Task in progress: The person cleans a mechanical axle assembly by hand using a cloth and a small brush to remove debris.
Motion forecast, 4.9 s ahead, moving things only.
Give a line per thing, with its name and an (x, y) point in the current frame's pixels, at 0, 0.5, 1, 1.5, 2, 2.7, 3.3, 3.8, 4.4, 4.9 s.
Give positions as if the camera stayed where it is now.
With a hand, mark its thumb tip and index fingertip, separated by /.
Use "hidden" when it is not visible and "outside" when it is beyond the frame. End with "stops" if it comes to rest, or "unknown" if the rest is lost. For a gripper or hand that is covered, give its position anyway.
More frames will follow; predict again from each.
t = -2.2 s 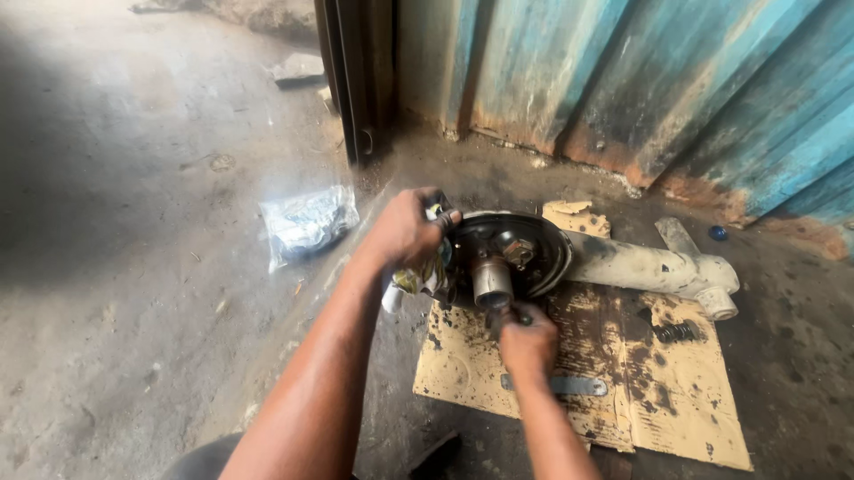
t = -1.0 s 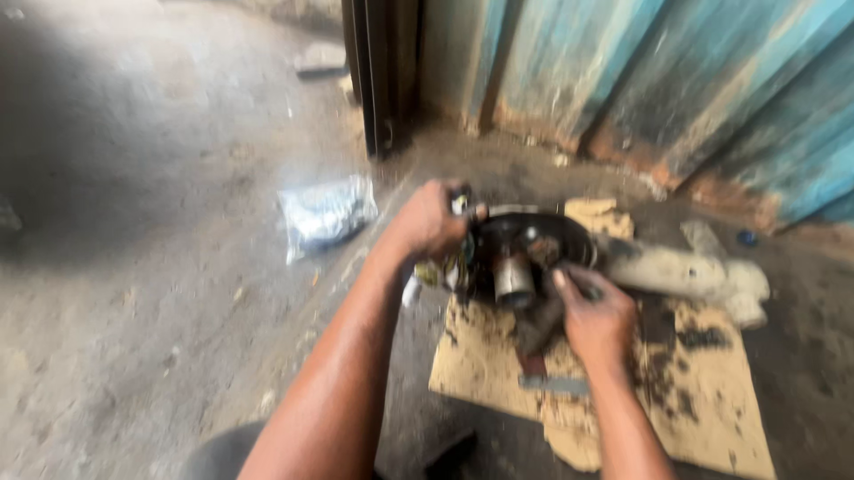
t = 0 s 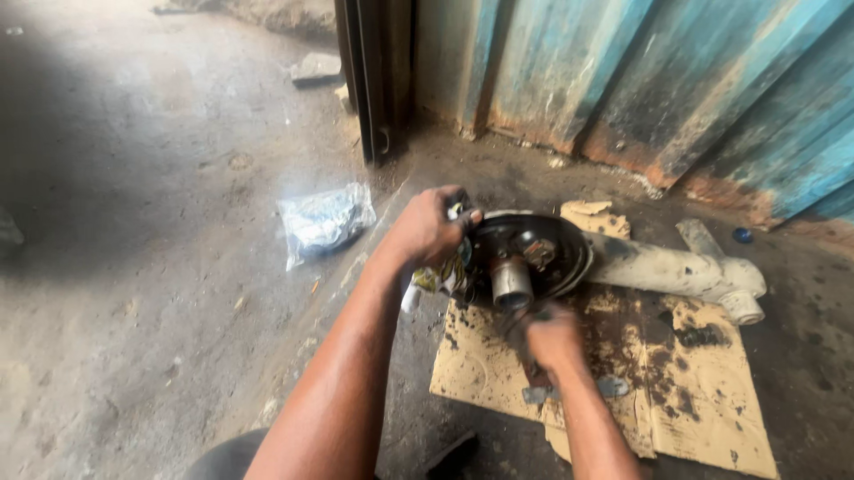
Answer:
axle arm with black brake backing plate: (580, 256) (582, 257) (581, 251) (586, 253) (584, 253) (578, 244) stops
dark cleaning rag: (520, 329) (520, 325) (546, 384) (568, 389) stops
flat serrated metal blade: (587, 389) (587, 389) (587, 389) (587, 389) (587, 389) (635, 399) (504, 316) (474, 286) (466, 296) (471, 316)
small green-handled brush tool: hidden hidden (572, 368) (605, 377) stops
left hand: (478, 211)/(463, 196) (479, 216)/(464, 205) (463, 204)/(453, 207) (488, 209)/(465, 220) (478, 197)/(453, 208) (472, 194)/(451, 203) stops
right hand: (522, 320)/(527, 316) (513, 317)/(515, 316) (548, 396)/(548, 383) (576, 271)/(579, 273) (566, 253)/(567, 261) (681, 402)/(665, 389) (520, 335)/(522, 325) (493, 305)/(496, 301) (484, 313)/(487, 311) (494, 325)/(498, 313)

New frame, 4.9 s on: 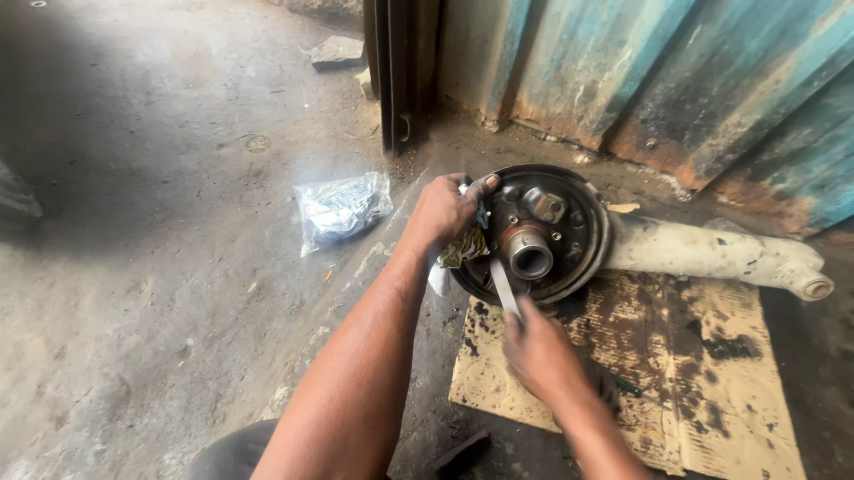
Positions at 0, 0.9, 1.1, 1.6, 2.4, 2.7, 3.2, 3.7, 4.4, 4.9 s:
axle arm with black brake backing plate: (603, 240) (606, 242) (608, 242) (607, 244) (609, 251) (611, 251) (614, 248) (611, 247) (609, 248) (611, 256)
flat serrated metal blade: (506, 293) (502, 399) stops
small green-handled brush tool: (624, 385) (635, 345) (540, 324) (519, 358) (513, 304) (513, 305) (511, 295) (517, 313) (511, 304) (502, 296)
left hand: (493, 180)/(476, 191) (500, 180)/(476, 190) (502, 181)/(479, 194) (500, 181)/(480, 195) (500, 186)/(467, 188) (503, 188)/(472, 192) (503, 197)/(473, 190) (503, 186)/(473, 188) (502, 188)/(475, 196) (508, 203)/(473, 203)
right hand: (512, 322)/(516, 311) (622, 357)/(629, 341) (529, 314)/(526, 308) (524, 357)/(524, 345) (511, 305)/(510, 287) (513, 314)/(511, 291) (516, 301)/(514, 280) (512, 317)/(515, 299) (509, 299)/(513, 292) (505, 302)/(502, 291)

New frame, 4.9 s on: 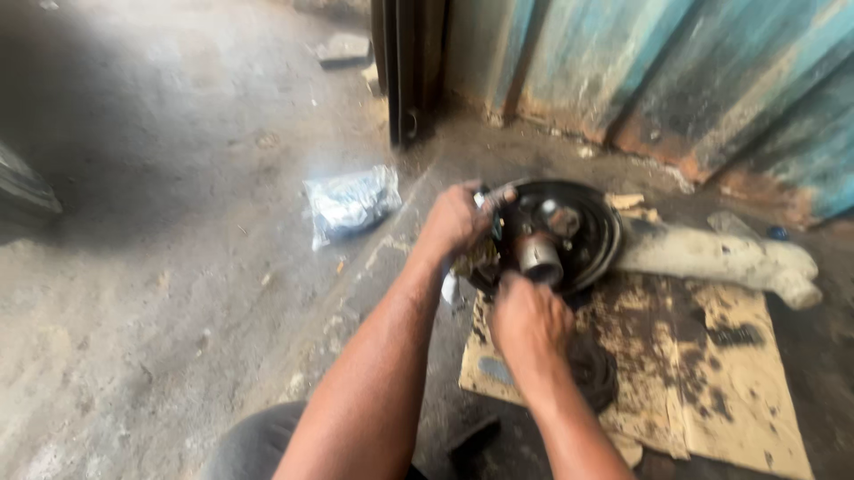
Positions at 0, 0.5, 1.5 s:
dark cleaning rag: (594, 373) (573, 413) (475, 293)
left hand: (512, 193)/(478, 194) (503, 208)/(480, 203) (467, 240)/(473, 229)
right hand: (510, 290)/(506, 280) (548, 359)/(541, 338) (489, 301)/(506, 268)

